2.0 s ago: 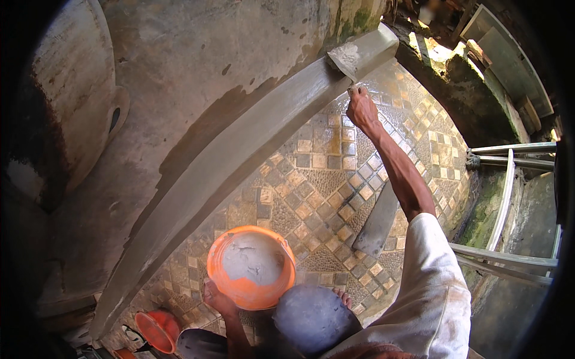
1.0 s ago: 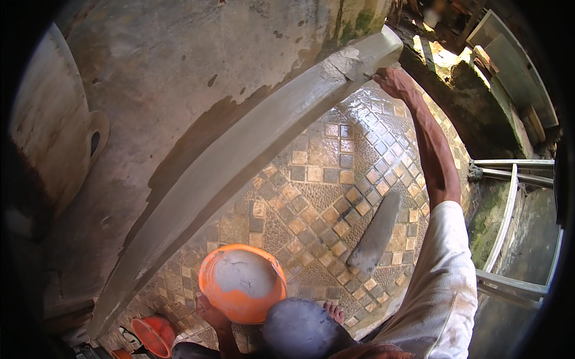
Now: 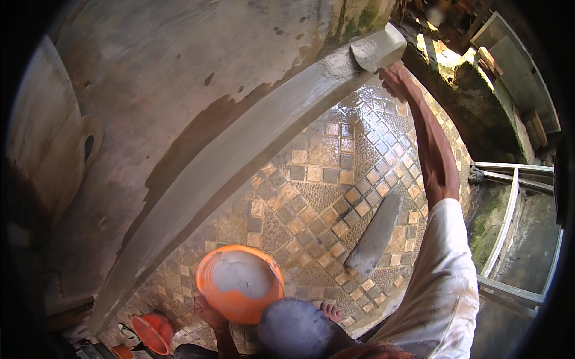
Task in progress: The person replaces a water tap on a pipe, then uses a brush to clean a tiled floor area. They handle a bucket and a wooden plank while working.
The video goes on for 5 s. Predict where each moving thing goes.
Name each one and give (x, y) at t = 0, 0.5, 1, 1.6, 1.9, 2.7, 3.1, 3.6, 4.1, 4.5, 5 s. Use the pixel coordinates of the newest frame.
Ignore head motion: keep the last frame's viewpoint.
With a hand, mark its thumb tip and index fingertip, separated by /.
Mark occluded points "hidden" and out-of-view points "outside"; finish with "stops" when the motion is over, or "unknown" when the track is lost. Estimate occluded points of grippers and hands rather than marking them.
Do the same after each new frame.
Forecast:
metal trowel with wooden handle: (368, 57) (357, 79) (371, 78) (352, 102) (264, 222) (247, 274) (236, 273) (217, 303) stops
left hand: (197, 295)/(208, 290) (198, 291)/(210, 286) (198, 289)/(209, 284) (197, 288)/(210, 284) (199, 287)/(207, 282) (217, 306)/(211, 296) (210, 356)/(200, 340) (170, 349)/(170, 344) (141, 350)/(136, 350) (147, 352)/(145, 353) (146, 354)/(146, 355)
right hand: (386, 66)/(384, 74) (369, 94)/(373, 98) (378, 91)/(383, 105) (360, 122)/(360, 133) (300, 237)/(304, 245) (277, 280)/(267, 265) (257, 278)/(245, 270) (221, 317)/(218, 326) (164, 343)/(177, 358) (145, 338)/(151, 337) (160, 328)/(158, 327)

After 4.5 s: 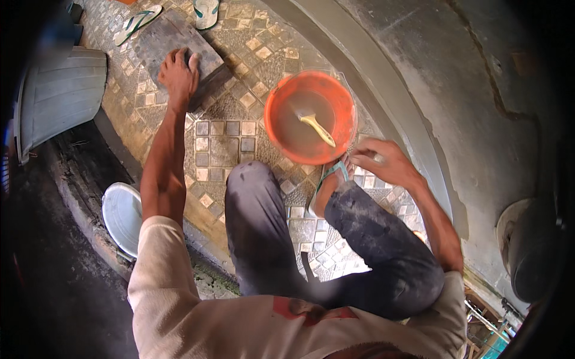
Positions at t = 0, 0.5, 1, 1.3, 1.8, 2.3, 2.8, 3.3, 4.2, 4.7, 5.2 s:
yellow-handled paintbrush: (313, 123) (304, 116) (321, 123) (322, 122) (320, 123) (353, 35) (334, 0) (421, 102) (408, 79) outside (396, 66)
right hand: (360, 154)/(356, 162) (308, 126)/(307, 121) (318, 139)/(320, 126) (312, 133)/(316, 124) (309, 137)/(314, 128) (358, 39)/(361, 35) (340, 7)/outside (426, 113)/(425, 104) (408, 73)/(413, 74) outside (403, 64)/(402, 65)

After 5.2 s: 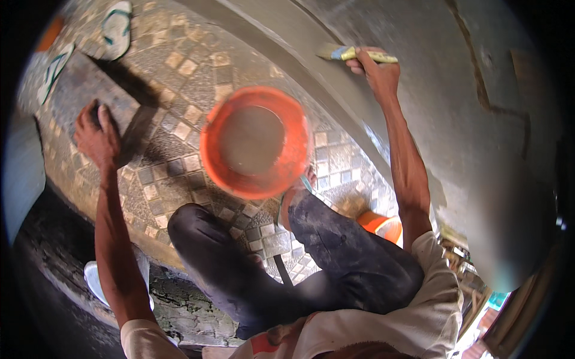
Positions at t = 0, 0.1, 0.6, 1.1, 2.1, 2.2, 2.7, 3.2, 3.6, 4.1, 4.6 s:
yellow-handled paintbrush: (350, 54) (375, 88) (416, 175) (338, 91) (377, 100) (400, 137) (394, 164) (370, 135) (403, 191) (355, 143) (319, 85)
right hand: (360, 51)/(359, 51) (385, 87)/(383, 85) (417, 172)/(418, 172) (342, 89)/(352, 89) (390, 99)/(389, 99) (407, 136)/(404, 134) (389, 163)/(393, 157) (369, 140)/(373, 134) (412, 197)/(410, 194) (366, 157)/(357, 153) (328, 105)/(333, 94)

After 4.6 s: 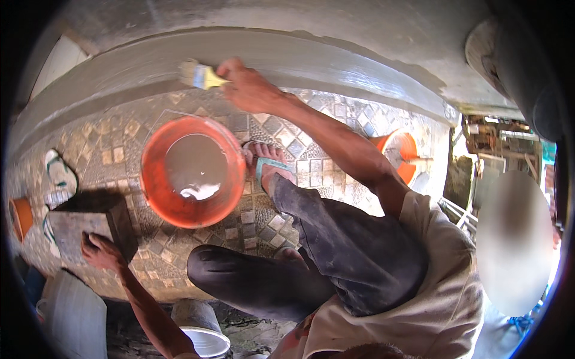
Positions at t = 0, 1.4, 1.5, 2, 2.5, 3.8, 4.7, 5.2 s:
yellow-handled paintbrush: (209, 77) (150, 43) (194, 36) (406, 77) (307, 44) (329, 102) (319, 113) (390, 109)
right hand: (230, 86)/(231, 71) (166, 30)/(168, 29) (217, 30)/(213, 25) (419, 83)/(414, 73) (337, 44)/(325, 35) (333, 114)/(337, 114) (316, 123)/(314, 128) (361, 112)/(360, 114)

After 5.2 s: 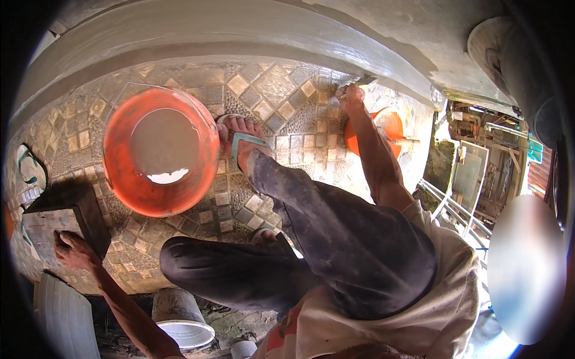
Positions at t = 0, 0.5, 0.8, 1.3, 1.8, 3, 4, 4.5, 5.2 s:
red-orange water bucket with wire handle: (161, 152) (161, 152) (161, 152) (161, 152) (161, 152) (150, 241) (153, 248) (151, 249) (149, 244)
yellow-handled paintbrush: (354, 83) (288, 92) (338, 83) (328, 92) (255, 95) (87, 114) (98, 89) (204, 67) (148, 219)
left hand: (59, 241)/(52, 242) (58, 249)/(51, 249) (59, 238)/(52, 237) (57, 247)/(51, 247) (59, 245)/(52, 246) (133, 279)/(142, 277) (142, 299)/(148, 294) (126, 297)/(133, 285) (127, 272)/(137, 276)
right hand: (324, 87)/(323, 89) (279, 102)/(276, 106) (316, 94)/(316, 94) (313, 105)/(317, 104) (255, 111)/(257, 116) (96, 119)/(106, 122) (105, 97)/(109, 101) (214, 76)/(214, 83) (167, 200)/(151, 198)

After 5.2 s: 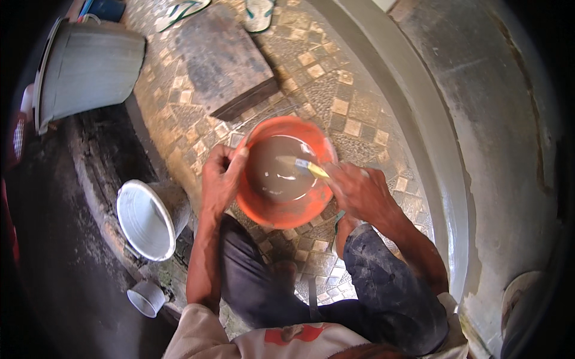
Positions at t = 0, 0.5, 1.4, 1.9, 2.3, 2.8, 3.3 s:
red-orange water bucket with wire handle: (285, 172) (287, 174) (284, 171) (286, 171) (283, 173) (271, 173) (266, 174)
yellow-handled paintbrush: (310, 167) (299, 165) (300, 176) (292, 191) (289, 195) (288, 200) (335, 86)
left hand: (242, 151)/(236, 161) (257, 153)/(245, 164) (244, 152)/(236, 165) (238, 150)/(233, 164) (231, 153)/(227, 168) (220, 154)/(213, 166) (213, 117)/(196, 100)
right hand: (336, 181)/(333, 165) (314, 173)/(314, 161) (328, 193)/(318, 177) (324, 202)/(311, 186) (323, 205)/(310, 189) (318, 209)/(312, 196) (336, 104)/(337, 107)

